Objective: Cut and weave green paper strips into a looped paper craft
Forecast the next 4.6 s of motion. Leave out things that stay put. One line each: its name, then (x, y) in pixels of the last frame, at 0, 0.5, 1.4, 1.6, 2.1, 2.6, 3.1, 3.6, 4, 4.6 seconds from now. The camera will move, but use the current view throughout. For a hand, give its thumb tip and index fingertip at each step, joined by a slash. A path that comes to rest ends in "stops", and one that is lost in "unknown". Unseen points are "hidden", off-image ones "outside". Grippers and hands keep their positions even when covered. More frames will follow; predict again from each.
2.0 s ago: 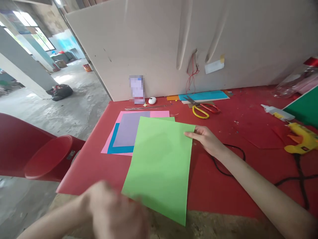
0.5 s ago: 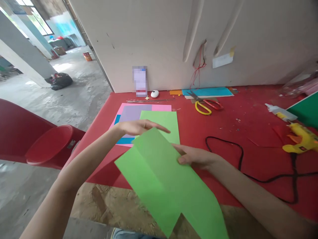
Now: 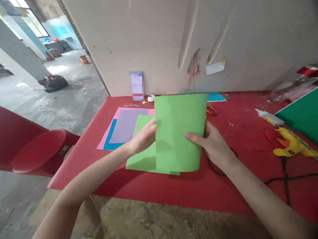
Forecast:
light green paper sheet: (179, 134) (187, 131) (181, 138) (180, 137) (176, 142) (174, 143) (175, 142) (173, 143) (170, 139) (168, 139)
left hand: (158, 123)/(171, 118) (173, 123)/(175, 137) (161, 125)/(163, 103) (160, 123)/(162, 102) (161, 118)/(164, 104) (164, 122)/(163, 100) (167, 125)/(163, 104) (162, 123)/(156, 103) (155, 118)/(149, 100) (155, 119)/(147, 95)
right hand: (184, 133)/(186, 118) (188, 137)/(191, 123) (183, 145)/(183, 134) (182, 145)/(184, 133) (178, 141)/(179, 131) (174, 138)/(176, 130) (175, 141)/(178, 129) (181, 134)/(178, 129) (193, 123)/(189, 116) (188, 133)/(187, 130)

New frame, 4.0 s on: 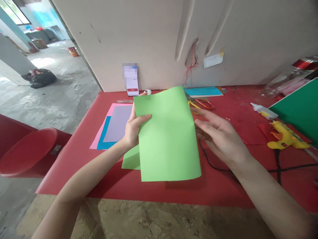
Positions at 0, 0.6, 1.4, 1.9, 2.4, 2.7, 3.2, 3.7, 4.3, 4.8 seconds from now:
light green paper sheet: (168, 136) (165, 137) (166, 137) (176, 139) (178, 186) (170, 195) (158, 194) (146, 167) (163, 182) (172, 174)
right hand: (192, 120)/(187, 112) (186, 130)/(185, 127) (187, 126)/(184, 127) (193, 124)/(192, 123) (177, 149)/(177, 150) (165, 161)/(173, 164) (164, 162)/(173, 163) (170, 142)/(170, 141) (167, 158)/(189, 152) (182, 157)/(201, 156)

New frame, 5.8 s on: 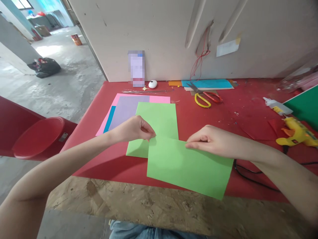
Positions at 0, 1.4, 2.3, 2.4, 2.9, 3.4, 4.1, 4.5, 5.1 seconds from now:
light green paper sheet: (188, 164) (199, 161) (169, 160) (167, 159) (159, 163) (144, 158) (148, 170) (160, 161) (167, 171)
left hand: (149, 136)/(152, 138) (151, 128)/(151, 130) (153, 139)/(135, 142) (150, 138)/(131, 139) (167, 142)/(159, 151) (151, 137)/(138, 143) (158, 140)/(143, 144) (158, 141)/(152, 142) (161, 134)/(152, 142)
right hand: (186, 146)/(207, 147) (194, 147)/(198, 154) (184, 140)/(182, 142) (186, 141)/(184, 143) (171, 142)/(168, 144) (191, 132)/(188, 132) (185, 137)/(183, 141) (172, 131)/(176, 131) (165, 131)/(173, 134)

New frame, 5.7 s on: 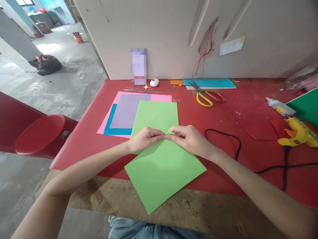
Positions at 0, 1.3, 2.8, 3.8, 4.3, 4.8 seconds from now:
light green paper sheet: (163, 169) (162, 163) (174, 148) (151, 152) (154, 156) (159, 136)
left hand: (167, 137)/(158, 145) (165, 139)/(168, 143) (163, 133)/(165, 136) (143, 130)/(144, 128) (140, 120)/(145, 135) (143, 134)/(147, 132)
right hand: (166, 137)/(169, 141) (174, 143)/(167, 143) (183, 131)/(178, 135) (168, 175)/(160, 152) (171, 168)/(165, 163) (187, 99)/(184, 104)

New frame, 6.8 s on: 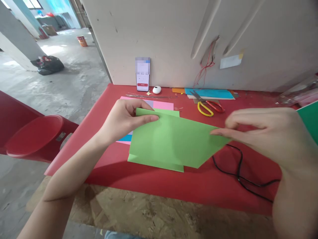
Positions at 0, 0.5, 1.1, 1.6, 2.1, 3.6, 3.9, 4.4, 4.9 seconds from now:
light green paper sheet: (175, 138) (173, 141) (172, 142) (179, 141) (210, 135) (162, 136) (171, 141) (166, 108) (167, 134)
left hand: (159, 117)/(153, 119) (170, 130)/(171, 132) (169, 135)/(170, 137) (163, 127)/(165, 133) (148, 105)/(150, 106) (152, 124)/(146, 130) (153, 104)/(147, 117) (161, 114)/(165, 111) (165, 133)/(164, 129)

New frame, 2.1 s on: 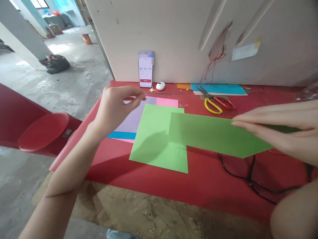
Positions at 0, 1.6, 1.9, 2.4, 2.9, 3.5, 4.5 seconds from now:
light green paper sheet: (219, 134) (164, 135) (174, 141) (169, 105) (171, 133) (160, 104) (143, 89)
scissors with red and yellow handles: (212, 100) (212, 100) (212, 100) (212, 100) (211, 98) (235, 95) (190, 132)
left hand: (149, 101)/(152, 103) (154, 122)/(147, 129) (154, 100)/(149, 115) (163, 111)/(168, 108) (168, 131)/(168, 127) (152, 103)/(153, 103) (133, 92)/(135, 91)

